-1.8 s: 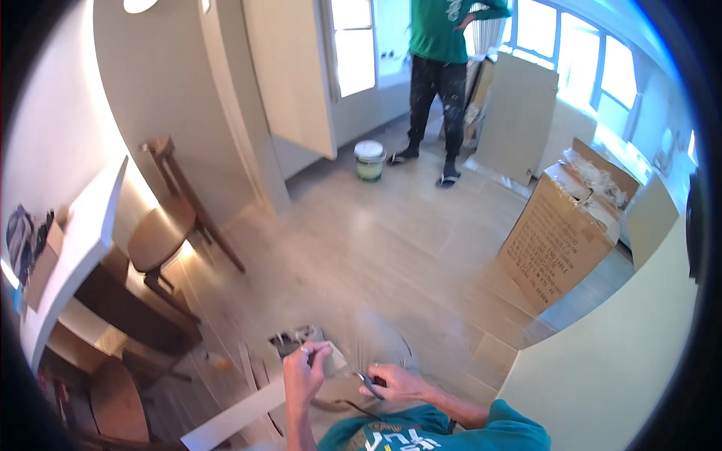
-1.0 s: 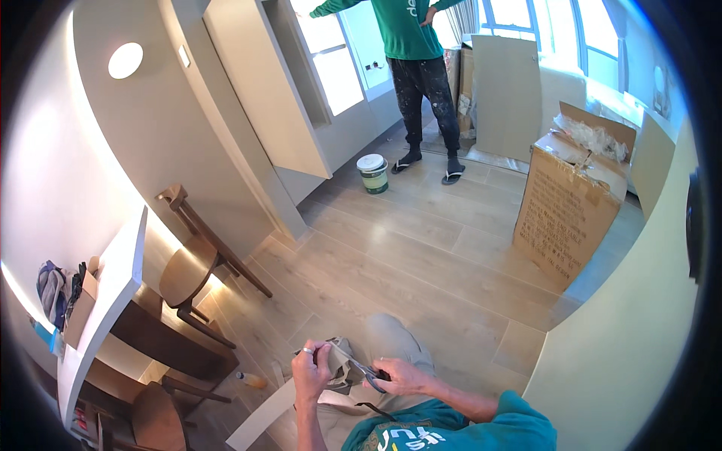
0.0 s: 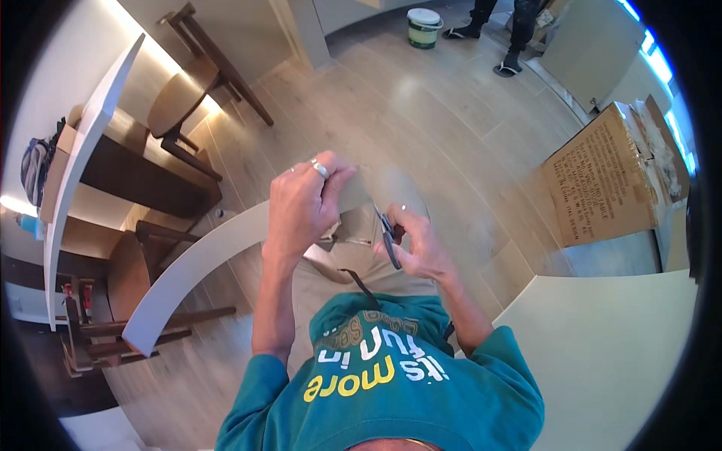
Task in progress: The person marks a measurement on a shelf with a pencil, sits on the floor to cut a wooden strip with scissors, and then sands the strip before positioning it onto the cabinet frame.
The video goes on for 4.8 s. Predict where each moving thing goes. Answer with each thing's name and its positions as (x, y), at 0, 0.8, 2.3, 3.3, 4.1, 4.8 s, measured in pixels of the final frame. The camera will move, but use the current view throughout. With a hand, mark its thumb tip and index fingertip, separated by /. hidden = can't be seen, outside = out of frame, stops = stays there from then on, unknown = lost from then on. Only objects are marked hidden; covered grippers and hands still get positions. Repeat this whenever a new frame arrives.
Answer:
long pale laminate strip: (223, 240) (232, 246) (238, 249) (240, 254) stops
black-handled scissors: (387, 231) (375, 234) (370, 244) stops
left hand: (346, 170)/(340, 172) (335, 177)/(329, 179) (332, 192)/(327, 192) (331, 199)/(327, 201) (333, 206)/(328, 208) (334, 208)/(330, 210)
right hand: (372, 249)/(387, 235) (362, 253)/(384, 242) (356, 264)/(379, 252) (356, 268)/(380, 256) stops

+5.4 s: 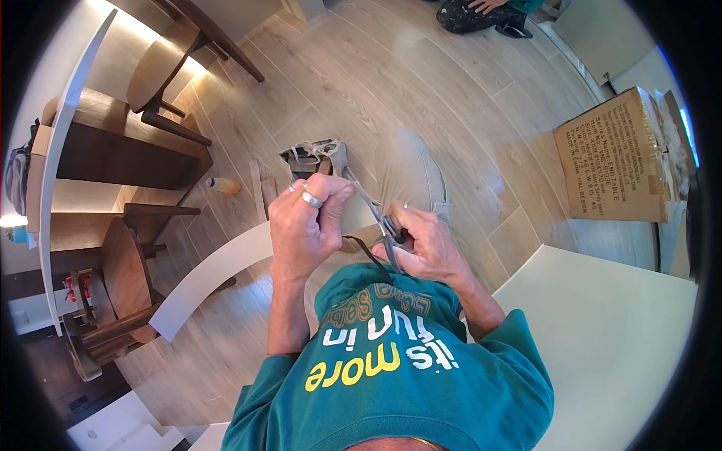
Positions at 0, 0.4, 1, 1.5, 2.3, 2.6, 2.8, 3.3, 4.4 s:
long pale laminate strip: (240, 251) (244, 250) (248, 245) (242, 245) (219, 272) (220, 281) (249, 284) (268, 293) (278, 274)
black-handled scissors: (385, 224) (385, 222) (385, 219) (394, 209) (340, 188) (344, 195) stops
left hand: (343, 186)/(337, 192) (349, 190)/(344, 195) (354, 192)/(350, 195) (340, 185)/(336, 187) (301, 156)/(299, 154) (290, 170)/(288, 170) (300, 196)/(298, 195) (310, 192)/(307, 192) (267, 232)/(273, 234)
right hand: (373, 255)/(397, 236) (374, 253)/(397, 232) (371, 250)/(396, 231) (377, 217)/(394, 218) (340, 182)/(349, 177) (333, 177)/(335, 181) (321, 188)/(320, 194) (314, 187)/(312, 193) (339, 206)/(337, 201)

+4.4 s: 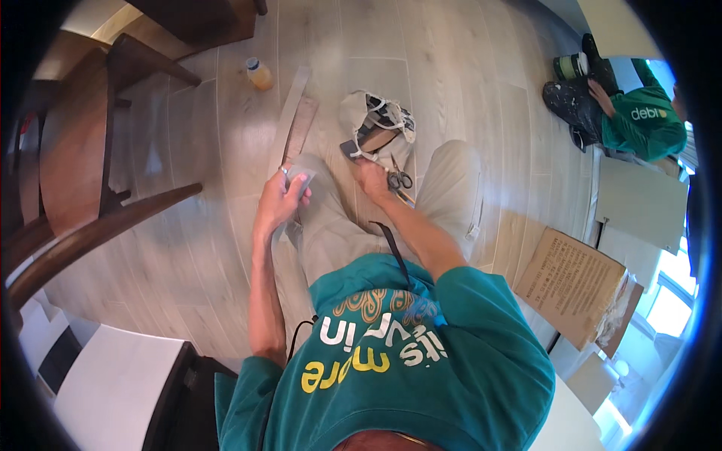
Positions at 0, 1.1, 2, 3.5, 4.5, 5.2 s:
long pale laminate strip: (293, 231) (301, 230) (345, 233) (363, 253) (406, 227) (356, 296)
dark gray sandpaper sheet: hidden hidden (455, 148) (487, 208) (519, 205) (568, 192)
dark gray sandpaper sheet: (351, 150) (362, 177) stops
left hand: (304, 174)/(305, 179) (323, 182)/(318, 174) (430, 147)/(423, 147) (454, 181)/(458, 174) (492, 172)/(491, 166) (528, 171)/(532, 163)
right hand: (360, 169)/(360, 161) (353, 135)/(354, 130) (472, 139)/(469, 131) (475, 226)/(498, 188) (507, 214)/(544, 185) (553, 205)/(593, 172)

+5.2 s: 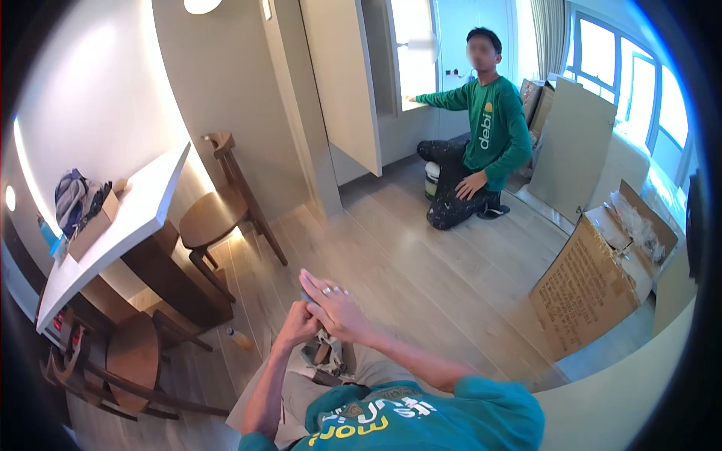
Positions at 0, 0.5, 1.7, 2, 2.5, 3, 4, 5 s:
long pale laminate strip: (250, 395) (289, 357) (297, 357) (298, 363) (303, 360) (305, 362) (303, 366) (291, 399)
dark gray sandpaper sheet: (308, 298) (309, 304) (324, 304) (312, 305) (322, 307) (315, 306) (321, 322) (319, 316)
left hand: (318, 307)/(322, 301) (312, 304)/(314, 297) (317, 310)/(317, 311) (315, 311)/(317, 307) (320, 311)/(323, 309) (319, 313)/(323, 311) (317, 327)/(318, 319) (328, 324)/(332, 318)
right hand: (314, 309)/(307, 278) (312, 315)/(304, 283) (331, 314)/(328, 290) (317, 318)/(312, 287) (324, 318)/(316, 287) (322, 319)/(313, 286) (323, 335)/(312, 303) (326, 329)/(317, 298)

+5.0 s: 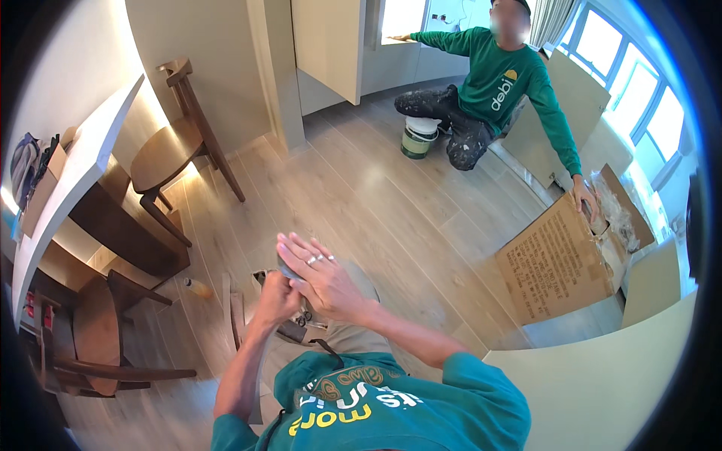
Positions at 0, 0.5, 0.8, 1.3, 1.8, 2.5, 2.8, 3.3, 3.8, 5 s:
long pale laminate strip: (262, 366) (256, 325) (249, 314) (245, 330) (256, 336) (247, 353) (244, 370) (252, 383) (245, 418) (264, 365)
dark gray sandpaper sheet: (288, 268) (332, 245) (289, 254) (281, 248) (328, 272) (327, 284) (313, 280) (316, 274) (294, 282) (262, 313)
left hand: (296, 275)/(301, 268) (290, 247)/(293, 252) (298, 254)/(299, 254) (298, 270)/(298, 267) (286, 258)/(288, 265) (248, 297)/(252, 303) (239, 315)/(244, 321) (249, 318)/(252, 325) (256, 322)/(259, 327) (263, 310)/(271, 307)
right hand: (296, 284)/(284, 247) (334, 246)/(329, 220) (299, 267)/(292, 232) (290, 265)/(281, 231) (328, 268)/(324, 265) (330, 267)/(319, 273) (314, 267)/(307, 268) (308, 266)/(307, 260) (288, 277)/(287, 276) (267, 328)/(253, 305)

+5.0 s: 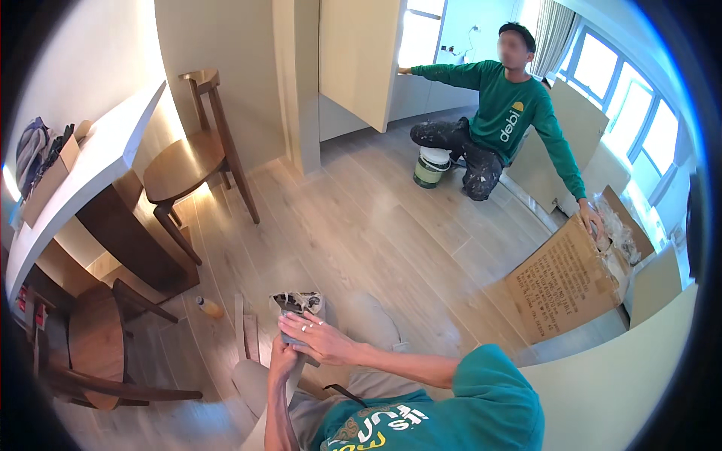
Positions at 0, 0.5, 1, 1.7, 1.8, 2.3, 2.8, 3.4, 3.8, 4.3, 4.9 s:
long pale laminate strip: (290, 389) (288, 377) (261, 380) (281, 351) (284, 346) (294, 359) (258, 383) (257, 370) stops
dark gray sandpaper sheet: (293, 335) (306, 328) (397, 182) (378, 244) (349, 276) (341, 314) (337, 318) (339, 313) (428, 119) (326, 310) (327, 302)
left hand: (290, 332)/(298, 330) (290, 315)/(296, 307) (325, 297)/(325, 305) (321, 277)/(321, 287) (322, 278)/(323, 285) (331, 299)/(335, 296) (326, 304)/(328, 305) (330, 301)/(331, 306) (312, 299)/(310, 310) (314, 285)/(318, 291) (315, 292)/(320, 289)
right hand: (297, 350)/(283, 327) (308, 340)/(294, 314) (412, 189)/(399, 180) (372, 237)/(367, 210) (349, 284)/(344, 255) (346, 324)/(332, 292) (341, 325)/(329, 294) (345, 324)/(333, 291) (413, 126)/(409, 131) (332, 314)/(320, 281) (331, 313)/(321, 278)

